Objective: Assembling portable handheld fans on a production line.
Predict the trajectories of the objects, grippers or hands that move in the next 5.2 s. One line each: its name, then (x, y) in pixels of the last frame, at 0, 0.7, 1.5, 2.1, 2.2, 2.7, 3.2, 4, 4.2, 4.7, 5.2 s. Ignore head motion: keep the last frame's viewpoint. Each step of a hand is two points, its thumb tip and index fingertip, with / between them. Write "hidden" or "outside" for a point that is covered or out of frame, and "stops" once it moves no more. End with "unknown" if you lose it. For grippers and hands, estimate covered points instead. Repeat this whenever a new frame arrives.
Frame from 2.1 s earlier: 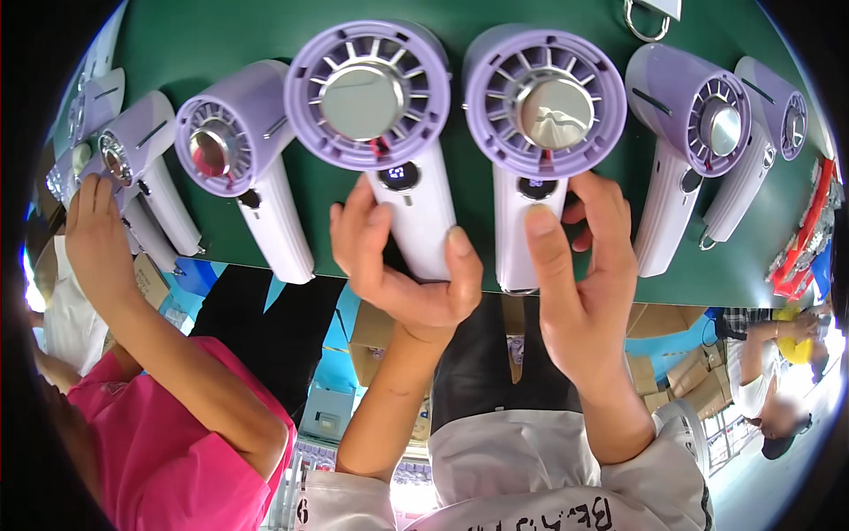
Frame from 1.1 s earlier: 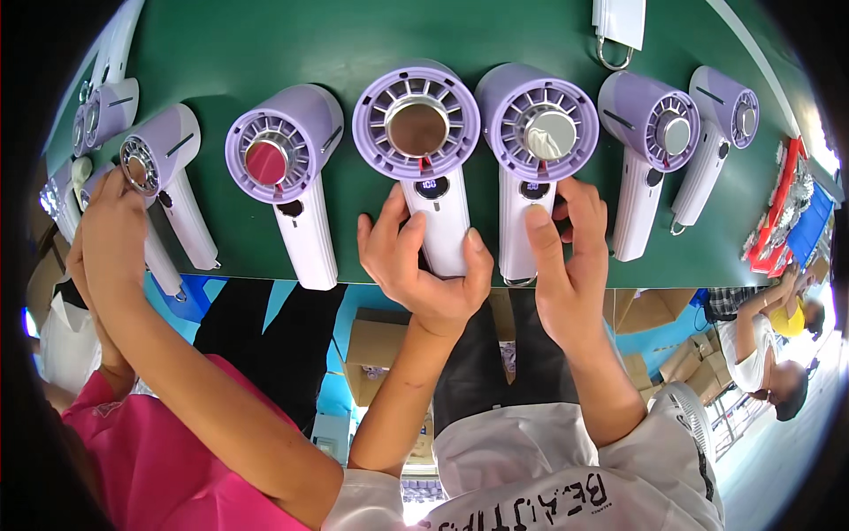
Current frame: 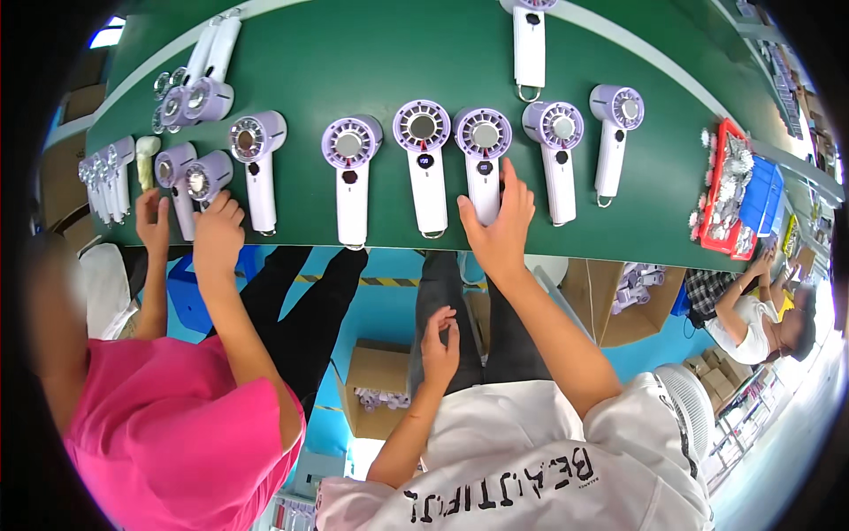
purple handheld fan: (350, 178) (368, 169) stops
left hand: (448, 321)/(443, 306) (402, 212)/(366, 191) (315, 243)/(342, 228) (310, 245)/(345, 228) (310, 246)/(346, 229) (313, 242)/(348, 228) (312, 240)/(348, 228) (317, 236)/(346, 221) (314, 235)/(337, 225) (345, 203)/(358, 181) (384, 187)/(360, 192)
right hand: (461, 203)/(506, 160) (460, 199)/(506, 160) (470, 202)/(506, 173) (413, 215)/(428, 175) (411, 215)/(428, 173) (419, 215)/(442, 168) (455, 203)/(484, 167) (516, 214)/(523, 190) (509, 213)/(517, 189) stops

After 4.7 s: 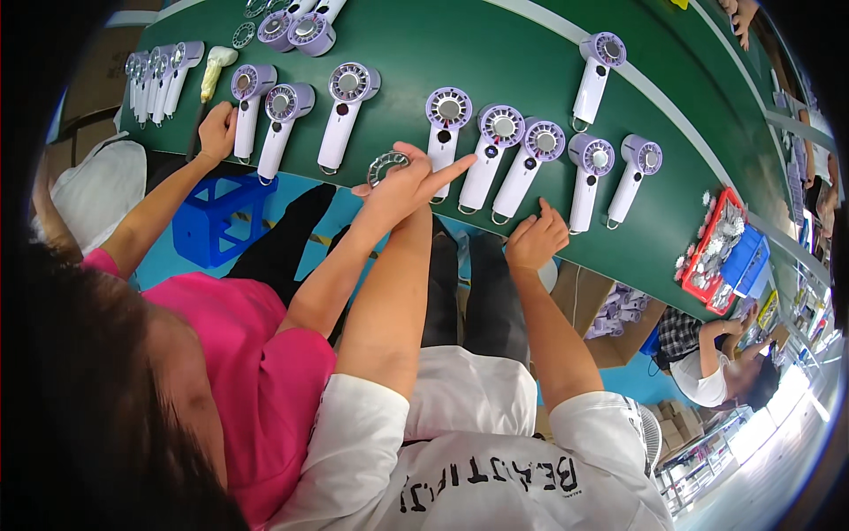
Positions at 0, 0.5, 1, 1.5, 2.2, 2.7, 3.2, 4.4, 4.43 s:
left hand: (397, 166)/(411, 151) (440, 162)/(420, 159) (458, 155)/(440, 164) (413, 184)/(425, 163) (357, 185)/(374, 188) (356, 188)/(382, 187) (350, 190)/(374, 189) (345, 197)/(378, 194) (345, 197)/(377, 194)
right hand: (531, 216)/(543, 198) (529, 215)/(540, 197) (527, 214)/(539, 197) (530, 216)/(542, 196) (510, 199)/(527, 171) (497, 200)/(537, 181) (512, 192)/(520, 172) (498, 189)/(531, 173) (499, 189)/(531, 173)

